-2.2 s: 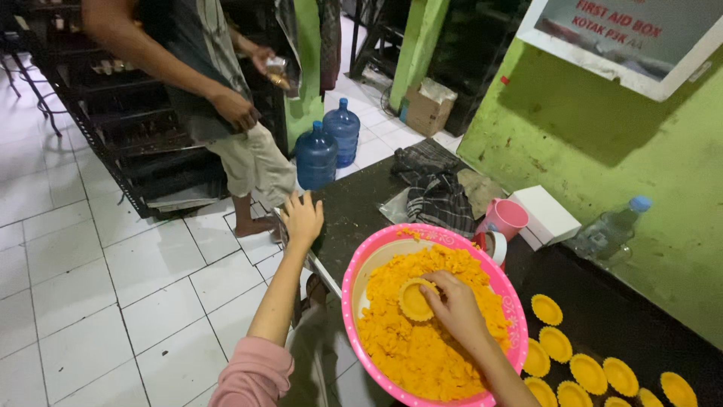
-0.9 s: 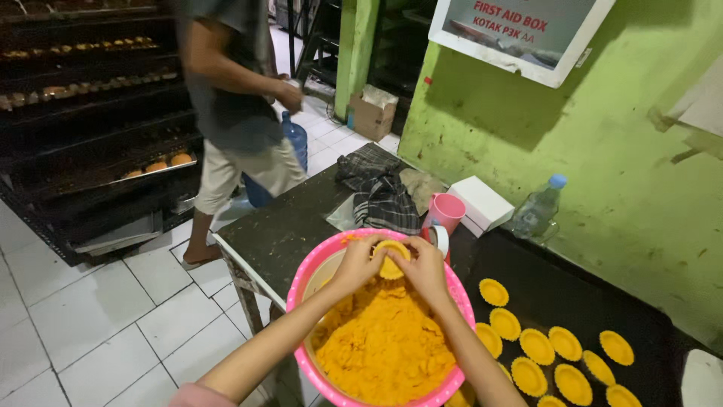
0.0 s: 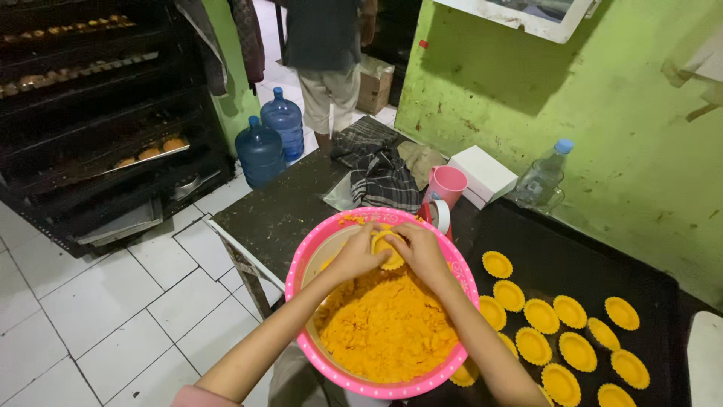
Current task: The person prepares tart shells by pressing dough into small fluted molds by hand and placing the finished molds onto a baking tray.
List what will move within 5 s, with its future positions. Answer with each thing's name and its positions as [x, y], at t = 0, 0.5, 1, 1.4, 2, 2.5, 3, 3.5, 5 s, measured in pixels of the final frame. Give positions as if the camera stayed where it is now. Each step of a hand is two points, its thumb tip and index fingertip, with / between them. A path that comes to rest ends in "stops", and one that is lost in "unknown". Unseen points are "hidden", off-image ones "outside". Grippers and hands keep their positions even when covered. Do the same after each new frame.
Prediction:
small fluted tart mold: [389, 249] [378, 253] [381, 274] [386, 271] [375, 245] [547, 243] [537, 282] stops
small fluted tart mold: hidden hidden hidden hidden hidden outside outside outside [346, 230]
left hand: [389, 255]/[384, 232] [376, 241]/[381, 235] [387, 264]/[392, 264] [393, 261]/[398, 260] [372, 221]/[380, 221] [356, 206]/[375, 216] [363, 214]/[381, 224] [382, 226]/[395, 236] [338, 201]/[359, 215]
right hand: [386, 238]/[385, 234] [388, 248]/[385, 235] [389, 270]/[386, 249] [399, 227]/[395, 243] [366, 276]/[368, 223] [530, 252]/[565, 226] [661, 373]/[649, 365] outside [341, 312]/[333, 305]

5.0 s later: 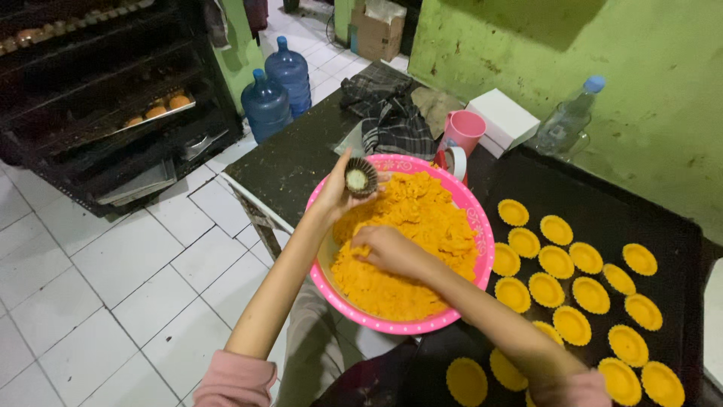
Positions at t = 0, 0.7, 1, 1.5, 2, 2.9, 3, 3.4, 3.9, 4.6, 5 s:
small fluted tart mold: [359, 177] [366, 185] [365, 184] [367, 179] [376, 193] [372, 170] [369, 173] [375, 182] [395, 181] [386, 187] [387, 187]
left hand: [351, 147]/[372, 163] [377, 170]/[372, 164] [372, 171]/[371, 166] [376, 171]/[375, 163] [377, 162]/[379, 169] [375, 160]/[374, 147] [383, 165]/[379, 152] [385, 175]/[382, 156] [400, 195]/[386, 166] [385, 186]/[376, 170] [392, 188]/[385, 168]
right hand: [357, 258]/[348, 252] [401, 215]/[389, 208] [381, 287]/[384, 253] [402, 274]/[395, 261] [413, 217]/[413, 184] [403, 168]/[391, 158] [403, 168]/[390, 162] [394, 169]/[385, 157] [395, 176]/[400, 165] [391, 182]/[397, 187] [390, 185]/[393, 179]

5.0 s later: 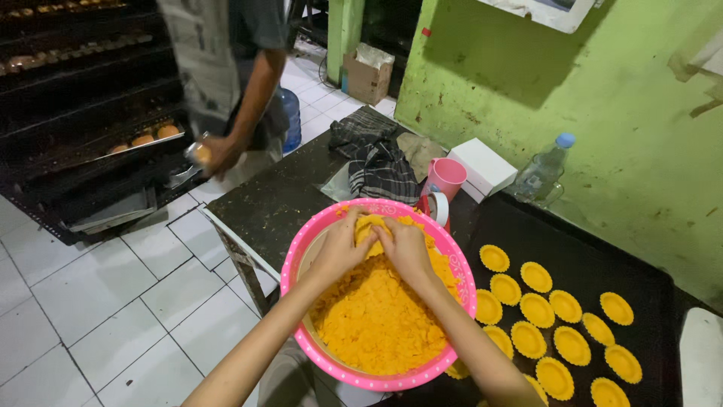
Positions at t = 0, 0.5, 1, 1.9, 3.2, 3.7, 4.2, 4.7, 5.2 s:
small fluted tart mold: [372, 233] [369, 236] [372, 240] [374, 240] [378, 246] [375, 242] [372, 241] [371, 266] [364, 240]
left hand: [376, 234]/[370, 214] [370, 241]/[362, 219] [369, 239]/[364, 220] [365, 240]/[368, 208] [370, 242]/[382, 204] [371, 244]/[368, 205] [378, 234]/[378, 234] [375, 255]/[376, 255] [366, 214]/[372, 223]
right hand: [374, 230]/[377, 224] [374, 230]/[379, 233] [371, 234]/[381, 236] [373, 236]/[376, 222] [375, 241]/[382, 233] [376, 233]/[382, 222] [363, 256]/[365, 205] [375, 243]/[371, 234] [355, 252]/[364, 217]

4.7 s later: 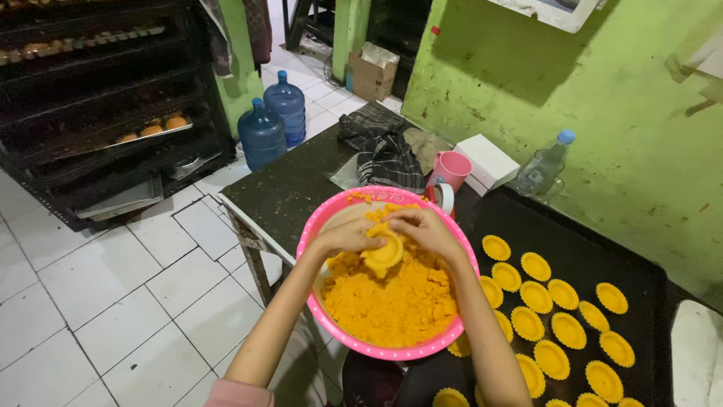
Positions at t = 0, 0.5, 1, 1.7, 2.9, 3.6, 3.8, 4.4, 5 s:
small fluted tart mold: [382, 249] [375, 223] [371, 225] [372, 227] [374, 228] [373, 220] [381, 227] [515, 238] [516, 241]
left hand: [384, 239]/[385, 240] [378, 199]/[382, 209] [379, 202]/[383, 209] [368, 198]/[375, 204] [378, 207]/[374, 217] [383, 221]/[381, 199] [367, 201]/[381, 196] [366, 196]/[374, 195] [388, 213]/[394, 209]
right hand: [388, 225]/[383, 218] [368, 233]/[376, 201] [391, 203]/[387, 211] [388, 211]/[385, 211] [382, 220]/[382, 214] [383, 217]/[381, 194] [374, 243]/[377, 202] [501, 230]/[527, 219] outside

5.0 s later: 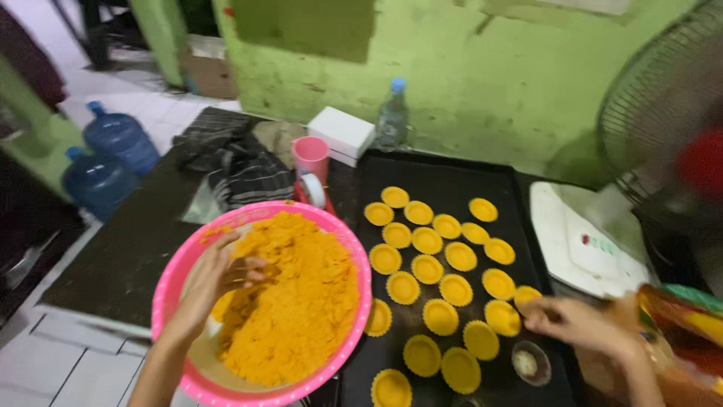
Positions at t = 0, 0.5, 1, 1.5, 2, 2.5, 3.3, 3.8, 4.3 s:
small fluted tart mold: [530, 363] [520, 347] [517, 352] [307, 288] [190, 261] [178, 264] [214, 268] [187, 269] [192, 257]
left hand: [227, 247]/[242, 233] [218, 253]/[241, 250] [230, 259]/[253, 258] [231, 260]/[263, 261] [177, 232]/[193, 232] [164, 233]/[181, 232] [198, 236]/[215, 237] [166, 233]/[212, 244] [211, 239]/[211, 229]
right hand: [528, 325]/[518, 309] [530, 371]/[540, 350] [538, 354]/[539, 348] [320, 268]/[315, 256] [220, 319]/[216, 280] [243, 365]/[217, 341] [229, 229]/[224, 224] [197, 279]/[171, 264] [233, 234]/[229, 218]

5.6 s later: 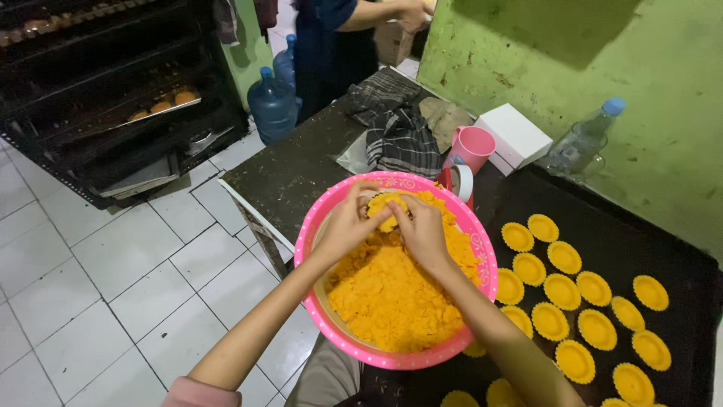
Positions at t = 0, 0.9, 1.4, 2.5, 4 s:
left hand: [390, 216]/[379, 192] [393, 219]/[388, 192] [386, 215]/[377, 192] [382, 215]/[384, 205] [377, 220]/[374, 166]
right hand: [391, 199]/[390, 198] [392, 203]/[400, 213] [391, 205]/[388, 204] [386, 213]/[395, 211] [387, 217]/[397, 206]

